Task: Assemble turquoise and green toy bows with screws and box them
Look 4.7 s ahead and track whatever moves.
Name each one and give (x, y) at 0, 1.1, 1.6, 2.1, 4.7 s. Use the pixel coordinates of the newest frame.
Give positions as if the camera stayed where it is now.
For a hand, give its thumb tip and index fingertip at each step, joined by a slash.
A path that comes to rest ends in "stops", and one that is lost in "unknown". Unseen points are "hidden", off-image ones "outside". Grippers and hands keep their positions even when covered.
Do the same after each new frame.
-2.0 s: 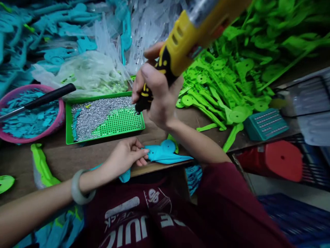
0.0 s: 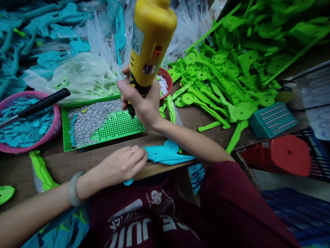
yellow electric screwdriver: (147, 54) (157, 143) (156, 154) (156, 162) (87, 99)
turquoise and green toy bow: (131, 162) (115, 171) (114, 171) (114, 171) (114, 168)
left hand: (138, 158)/(144, 157) (139, 161)/(137, 159) (138, 161)/(138, 160) (140, 163)/(138, 162) (124, 180)/(128, 169)
right hand: (111, 82)/(127, 76) (128, 158)/(132, 142) unknown

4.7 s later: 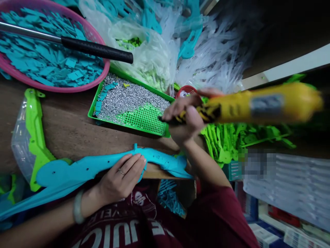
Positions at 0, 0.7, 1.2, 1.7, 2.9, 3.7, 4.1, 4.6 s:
yellow electric screwdriver: (242, 109) hidden (245, 178) hidden (318, 118) (239, 110) stops
turquoise and green toy bow: (131, 158) (131, 157) (134, 158) (132, 164) (132, 164) (121, 179) (115, 176) (112, 162)
left hand: (139, 174)/(146, 164) (143, 173)/(152, 163) (147, 171)/(154, 163) (161, 193)/(169, 180) (175, 147)/(171, 131) (158, 196)/(175, 184) (151, 193)/(172, 189) (144, 186)/(167, 185)
right hand: (188, 113)/(193, 100) (215, 119)/(226, 112) (194, 166)/(206, 159) unknown

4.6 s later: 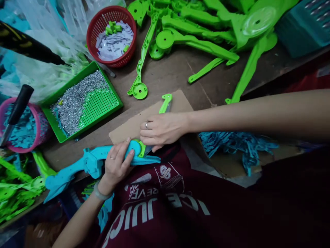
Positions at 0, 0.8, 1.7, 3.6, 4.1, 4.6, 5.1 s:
turquoise and green toy bow: (92, 161) (95, 164) (81, 167) (89, 174) (90, 175) (95, 166) (92, 160)
left hand: (135, 159)/(136, 153) (140, 170)/(148, 168) (120, 179)/(128, 165) (145, 191)/(153, 189) (139, 194)/(142, 194) (136, 188)/(143, 178) (129, 183)/(136, 169)
right hand: (151, 152)/(143, 139) (158, 160)/(142, 150) (147, 181)/(135, 181) unknown

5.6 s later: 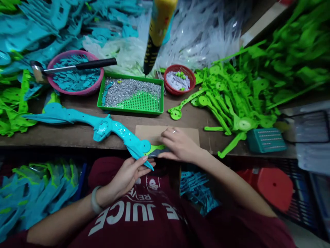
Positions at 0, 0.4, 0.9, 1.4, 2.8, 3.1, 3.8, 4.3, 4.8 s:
yellow electric screwdriver: (160, 28) (167, 38) (203, 33) (178, 59) (198, 78) (182, 131) (154, 90) (138, 67) (165, 95)
turquoise and green toy bow: (104, 127) (107, 125) (106, 125) (107, 127) (110, 126) (110, 126) (111, 127) stops
left hand: (149, 156)/(150, 156) (152, 157)/(155, 161) (155, 106)/(158, 103) (146, 154)/(153, 153) (149, 146)/(161, 142) (153, 145)/(159, 137) (151, 146)/(158, 139) (148, 145)/(157, 137) (143, 140)/(149, 133)
right hand: (160, 151)/(160, 138) (148, 64)/(149, 52) (170, 55)/(181, 42) (159, 72)/(166, 64) (180, 85)/(165, 87) (167, 149)/(174, 127) unknown

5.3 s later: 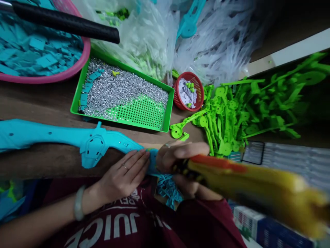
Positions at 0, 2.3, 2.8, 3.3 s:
turquoise and green toy bow: (94, 145) (69, 147) (71, 158) (32, 199)
left hand: (142, 172)/(150, 163) outside outside (25, 200)/(45, 191)

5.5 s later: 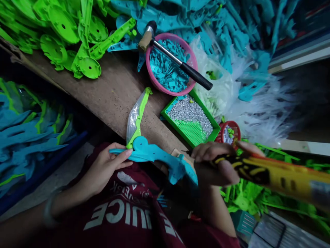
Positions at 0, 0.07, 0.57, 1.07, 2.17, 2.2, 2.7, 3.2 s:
yellow electric screwdriver: (278, 176) (287, 166) (328, 187) (328, 155) (325, 126) outside (297, 149) (261, 135)
turquoise and green toy bow: (177, 167) (179, 170) (187, 172) (184, 176) (189, 173) (190, 172) (185, 174) (187, 178)
left hand: (133, 150)/(129, 153) (133, 152)/(129, 154) (139, 153)/(135, 153) (136, 154)/(135, 154) (142, 151)/(138, 150) (142, 151)/(137, 150) (135, 142)/(134, 145) (138, 147)/(135, 144)
right hand: (219, 161)/(221, 148) (227, 155)/(228, 149) (258, 161)/(278, 153) (214, 155)/(215, 147) (240, 126)/(269, 101) (244, 124)/(273, 100) (205, 132)/(206, 139) (192, 116)/(188, 115)

